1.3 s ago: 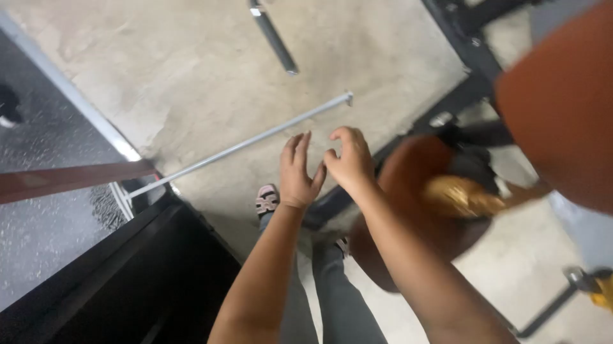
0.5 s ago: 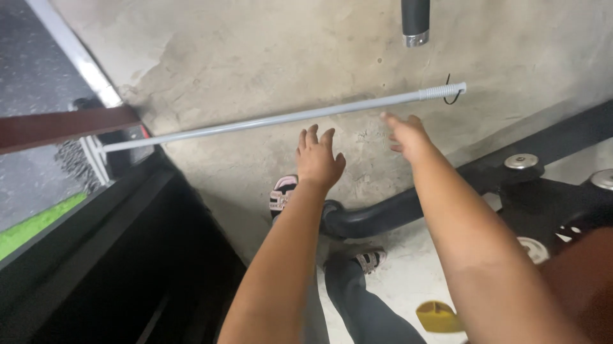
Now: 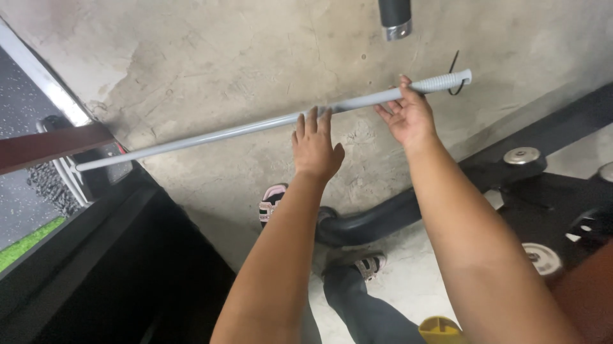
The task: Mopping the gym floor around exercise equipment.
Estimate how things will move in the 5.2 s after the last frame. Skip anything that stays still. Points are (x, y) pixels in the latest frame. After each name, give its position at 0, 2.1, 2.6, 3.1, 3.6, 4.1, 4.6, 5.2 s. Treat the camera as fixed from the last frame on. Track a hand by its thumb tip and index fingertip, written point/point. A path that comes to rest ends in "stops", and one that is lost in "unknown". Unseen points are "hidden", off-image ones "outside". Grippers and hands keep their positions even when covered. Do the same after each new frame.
gray string mop with light gray handle: (254, 127) hidden hidden hidden hidden hidden outside outside

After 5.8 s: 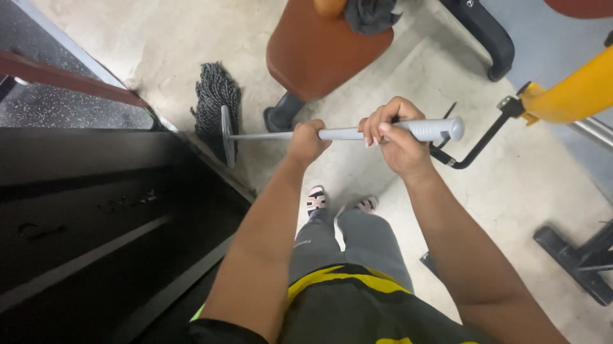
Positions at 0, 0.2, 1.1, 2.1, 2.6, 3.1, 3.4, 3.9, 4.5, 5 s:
gray string mop with light gray handle: (273, 136) (283, 142) (497, 191) (474, 148) (471, 149) (508, 91) (509, 106) (450, 168) (424, 236) (438, 237)
left hand: (329, 138)/(323, 136) (335, 147)/(330, 143) (550, 177)/(539, 184) (498, 165)/(489, 159) (477, 177)/(486, 174) (495, 130)/(508, 123) (496, 148)/(503, 143) (490, 168)/(483, 156) (456, 197)/(449, 194) (454, 196)/(448, 194)
right hand: (383, 127)/(387, 127) (395, 142)/(400, 142) outside (595, 233)/outside (581, 261)/(588, 269) (574, 183)/(580, 187) (581, 203)/(584, 209) outside outside outside

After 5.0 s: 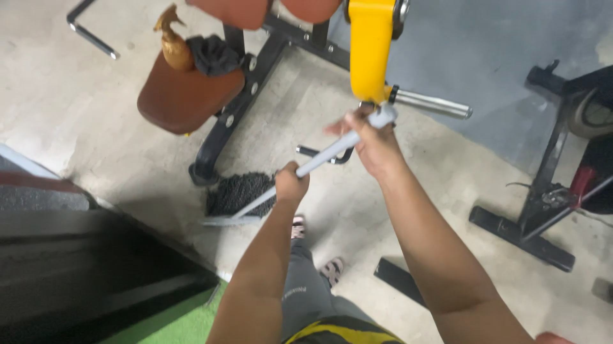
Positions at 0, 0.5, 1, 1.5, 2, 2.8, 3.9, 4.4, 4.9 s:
gray string mop with light gray handle: (266, 196) (286, 109) (317, 36) (301, 57) (289, 169) (284, 205) (440, 166) (399, 204) (518, 144)
left hand: (306, 172)/(300, 172) (323, 98)/(319, 102) (333, 65)/(329, 69) (335, 84)/(328, 82) (331, 145)/(325, 144) (333, 183)/(329, 179) (480, 205)/(471, 199) (481, 216)/(473, 213) (537, 169)/(532, 167)
right hand: (349, 118)/(353, 119) (363, 33)/(370, 38) (323, 41)/(333, 40) (332, 55)/(342, 58) (368, 93)/(375, 104) (388, 118)/(393, 129) (559, 267)/(558, 259) outside outside

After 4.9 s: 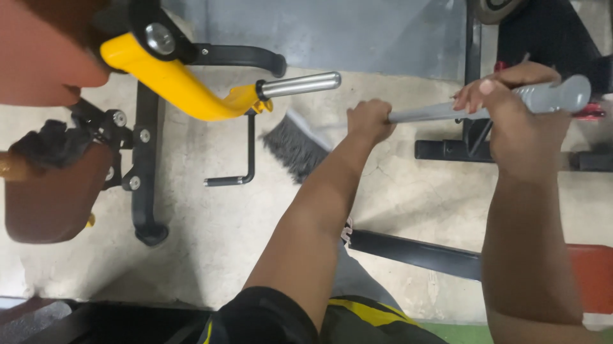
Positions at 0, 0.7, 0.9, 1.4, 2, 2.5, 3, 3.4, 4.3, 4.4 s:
gray string mop with light gray handle: (340, 124) (413, 95) (412, 121) (337, 155) (339, 143) (407, 74) (526, 24) (438, 54) outside outside
left hand: (392, 123)/(389, 121) (439, 136)/(434, 125) (452, 153)/(448, 141) (410, 175)/(407, 172) (366, 149)/(363, 148) (464, 98)/(468, 97) (502, 77)/(508, 68) (477, 85)/(476, 75) (427, 24)/(422, 21) (423, 7)/(419, 2)
right hand: (488, 86)/(490, 91) (495, 173)/(498, 174) (568, 172)/(563, 172) (551, 169)/(540, 185) (490, 88)/(486, 99) outside (574, 53)/(584, 51) outside outside outside

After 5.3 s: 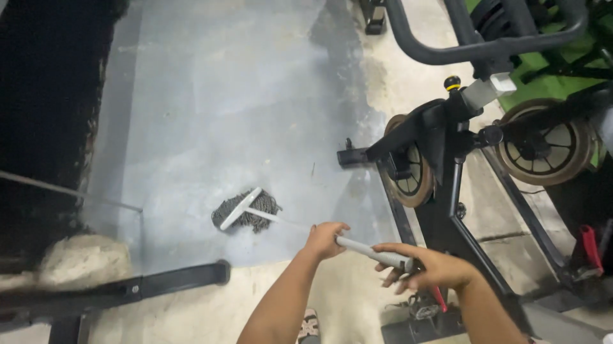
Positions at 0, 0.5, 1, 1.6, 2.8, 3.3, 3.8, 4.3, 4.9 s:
gray string mop with light gray handle: (299, 227) (299, 252) (355, 278) (309, 251) (290, 215) (381, 224) (376, 197) (351, 150) (392, 186)
left hand: (344, 251)/(348, 234) (347, 274)/(348, 260) (422, 306)/(420, 301) (370, 264)/(372, 264) (350, 221)/(345, 212) (441, 261)/(443, 260) (437, 223)/(436, 218) (404, 161)/(403, 154) (431, 220)/(433, 211)
right hand: (402, 286)/(375, 251) (385, 301)/(370, 274) (480, 343)/(458, 313) (403, 294)/(397, 277) (379, 227)/(370, 213) (483, 293)/(478, 274) (478, 235)/(473, 221) (422, 143)/(427, 131) (466, 224)/(471, 212)

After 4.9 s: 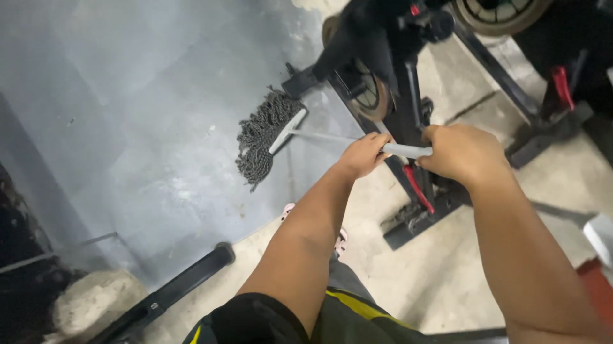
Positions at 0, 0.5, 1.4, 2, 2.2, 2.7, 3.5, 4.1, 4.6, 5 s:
gray string mop with light gray handle: (333, 139) (344, 151) (414, 216) (339, 177) (334, 176) (396, 207) (255, 129) (157, 92) (194, 95) (182, 73)
left hand: (388, 154)/(388, 143) (381, 182)/(385, 168) (468, 273)/(459, 257) (369, 214)/(369, 205) (363, 208)/(367, 198) (462, 235)/(455, 224) (301, 152)/(302, 148) (209, 123)/(206, 114) (273, 114)/(266, 103) (261, 83)/(255, 76)
right hand: (421, 167)/(424, 146) (413, 200)/(426, 183) (531, 330)/(519, 297) (407, 249)/(401, 228) (411, 249)/(400, 229) (531, 286)/(514, 256) (335, 167)/(325, 157) (209, 130)/(209, 125) (271, 114)/(263, 100) (258, 78)/(252, 69)

